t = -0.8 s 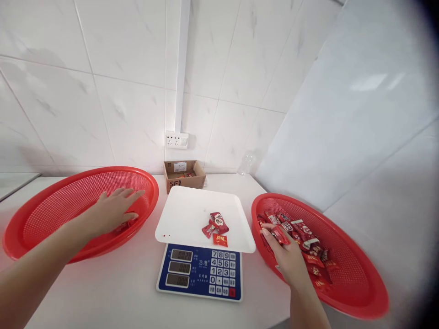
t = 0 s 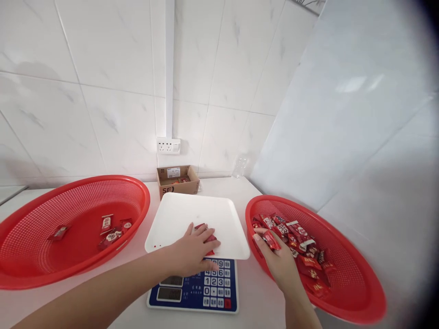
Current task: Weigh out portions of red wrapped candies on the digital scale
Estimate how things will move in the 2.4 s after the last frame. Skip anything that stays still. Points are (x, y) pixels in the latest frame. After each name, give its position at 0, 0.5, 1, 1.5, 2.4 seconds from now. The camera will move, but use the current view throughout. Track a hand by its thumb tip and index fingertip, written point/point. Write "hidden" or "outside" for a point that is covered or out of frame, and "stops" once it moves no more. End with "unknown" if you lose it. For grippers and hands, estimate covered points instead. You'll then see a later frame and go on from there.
bunch of red and orange candies: (206, 236) (178, 237) (147, 237) (113, 238) (113, 238)
pair of small red and orange candies: (270, 240) (273, 240) (269, 238) (190, 236) (175, 236)
left hand: (218, 263)/(220, 243) (184, 233)/(181, 233) unknown
right hand: (256, 235)/(254, 232) (257, 235)/(255, 231) (255, 233)/(256, 227) (186, 226)/(187, 222) (165, 263)/(166, 240)

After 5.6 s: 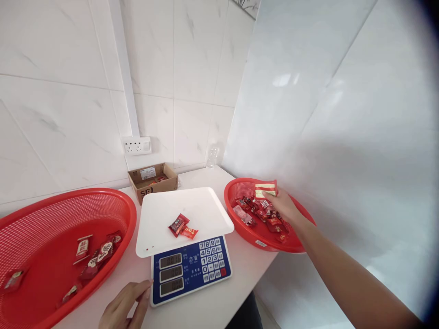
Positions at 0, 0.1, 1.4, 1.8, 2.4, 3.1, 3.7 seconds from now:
large red snack packet: (265, 189) (260, 188) (201, 227) stops
dark red candy packet: hidden hidden hidden hidden hidden (195, 216) (174, 233)
red candy with white lettering: hidden hidden hidden hidden hidden (188, 211) (173, 217)
right hand: (262, 192)/(261, 190) (255, 191)/(255, 189) (261, 221)/(253, 213) unknown

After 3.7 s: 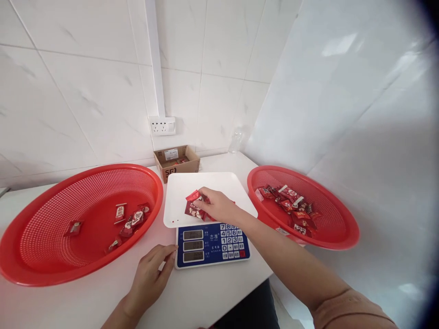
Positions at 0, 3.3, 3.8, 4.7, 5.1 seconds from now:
dark red candy packet: (195, 211) (192, 216) (192, 216) (196, 213) (172, 196)
red candy with white lettering: (194, 196) (210, 195) stops
right hand: (195, 201)/(197, 203) (263, 210)/(261, 202) stops

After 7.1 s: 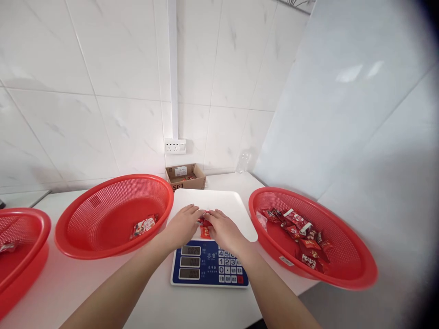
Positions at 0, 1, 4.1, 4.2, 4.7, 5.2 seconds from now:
small red and white candy: hidden hidden hidden (227, 214) (192, 228) (194, 222)
red flower-patterned candy packet: hidden hidden (267, 213) (234, 216) (214, 216) (213, 231)
left hand: (196, 222)/(205, 216) (208, 231)/(208, 237) unknown
right hand: (211, 225)/(201, 216) (227, 221)/(217, 212) (261, 222)/(260, 212) (226, 224)/(228, 213) (213, 221)/(208, 205) (215, 221)/(203, 218)

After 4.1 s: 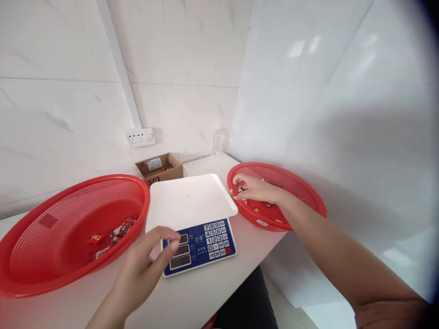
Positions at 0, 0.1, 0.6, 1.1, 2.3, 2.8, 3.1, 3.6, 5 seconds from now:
small red and white candy: hidden (206, 198) (174, 221) (175, 215) stops
red flower-patterned candy packet: (241, 188) (210, 199) (190, 204) (192, 218) (193, 211) stops
red candy with white label: hidden hidden hidden hidden hidden hidden (241, 181) (182, 208) (180, 203)
red candy with long white label: hidden hidden hidden hidden hidden hidden hidden (195, 196) (192, 216)
right hand: (237, 198)/(236, 189) (206, 208)/(206, 197) (194, 208)/(186, 194) (196, 208)/(183, 208) (260, 206)/(254, 192) (257, 200)/(255, 195) (249, 186)/(245, 178) (192, 206)/(188, 200) (202, 218)/(190, 206)

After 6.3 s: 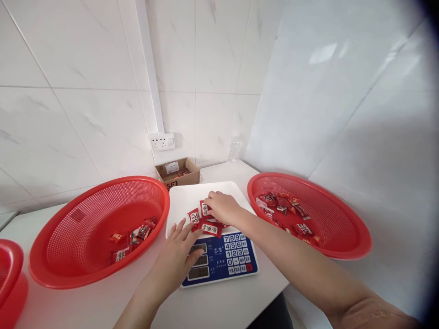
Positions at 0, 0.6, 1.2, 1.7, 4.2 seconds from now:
red candy with long white label: (211, 228) (208, 245) (209, 235) (209, 230) (209, 230)
red candy with round white label: hidden (208, 237) (209, 231) (204, 216) (204, 216)
left hand: (199, 247)/(204, 232) (217, 246)/(216, 257) (190, 229)/(194, 225) (173, 223)/(176, 216) (128, 220)/(134, 212)
right hand: (209, 210)/(206, 206) (215, 241)/(203, 230) (216, 238)/(215, 223) (217, 210)/(205, 202) (308, 221)/(306, 218)

